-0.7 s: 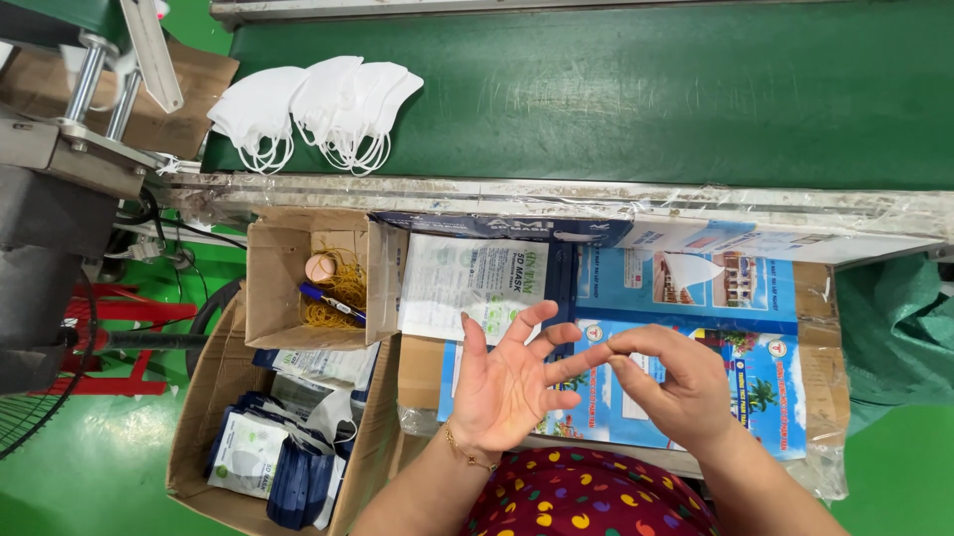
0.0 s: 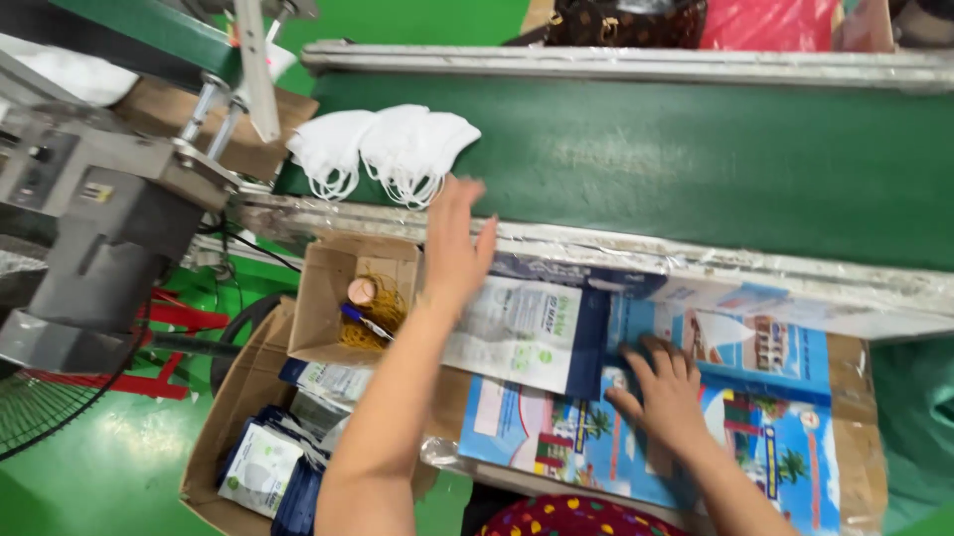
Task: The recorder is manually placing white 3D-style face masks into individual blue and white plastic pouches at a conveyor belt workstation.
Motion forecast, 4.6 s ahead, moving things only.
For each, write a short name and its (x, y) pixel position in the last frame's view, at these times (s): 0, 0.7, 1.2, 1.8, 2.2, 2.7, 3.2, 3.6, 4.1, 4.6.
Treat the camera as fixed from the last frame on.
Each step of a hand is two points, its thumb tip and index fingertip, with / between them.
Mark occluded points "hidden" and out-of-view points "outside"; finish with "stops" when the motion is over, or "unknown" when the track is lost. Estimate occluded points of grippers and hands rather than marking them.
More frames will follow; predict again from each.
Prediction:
stack of white face masks: (414, 149) (584, 263) (647, 374) (889, 505) (728, 375) (593, 395) (644, 371) (638, 379) hidden hidden
blue and white plastic pouch: (522, 331) (522, 331) (522, 331) (522, 331) (522, 331) (580, 331) (601, 341) (566, 362) (588, 436) (602, 445)
left hand: (493, 223)/(475, 186) (546, 297)/(561, 270) (612, 409)/(626, 326) (578, 366)/(574, 337) (569, 352)/(566, 337) (599, 395)/(593, 379) (604, 388)/(594, 387) (614, 390)/(602, 382) (616, 384)/(612, 379) (618, 408)/(612, 397)
right hand: (611, 391)/(626, 349) (645, 367)/(640, 341) (633, 403)/(669, 340) (809, 469)/(785, 490) (745, 384)/(745, 371) (609, 395)/(613, 379) (643, 392)/(634, 365) (615, 407)/(608, 408) (616, 443)/(602, 432) (624, 407)/(616, 394)

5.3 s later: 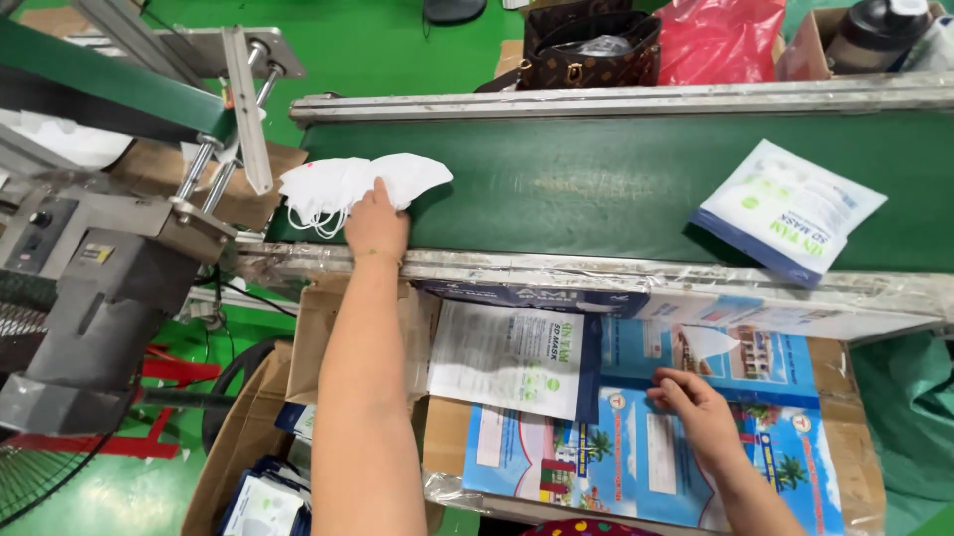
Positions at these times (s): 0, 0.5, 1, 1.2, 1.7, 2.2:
stack of white face masks: (400, 179) (614, 335) (640, 407) (656, 399) (673, 412) (780, 420)
left hand: (404, 216)/(367, 179) (582, 362)/(593, 336) (610, 424)/(628, 352) (621, 420)/(644, 362) (579, 375)/(587, 352) (572, 379)/(568, 361)
right hand: (667, 382)/(658, 371) (669, 367)/(644, 341) (618, 430)/(637, 372) (645, 416)/(637, 381) (683, 430)/(676, 413) (726, 399)/(730, 399)

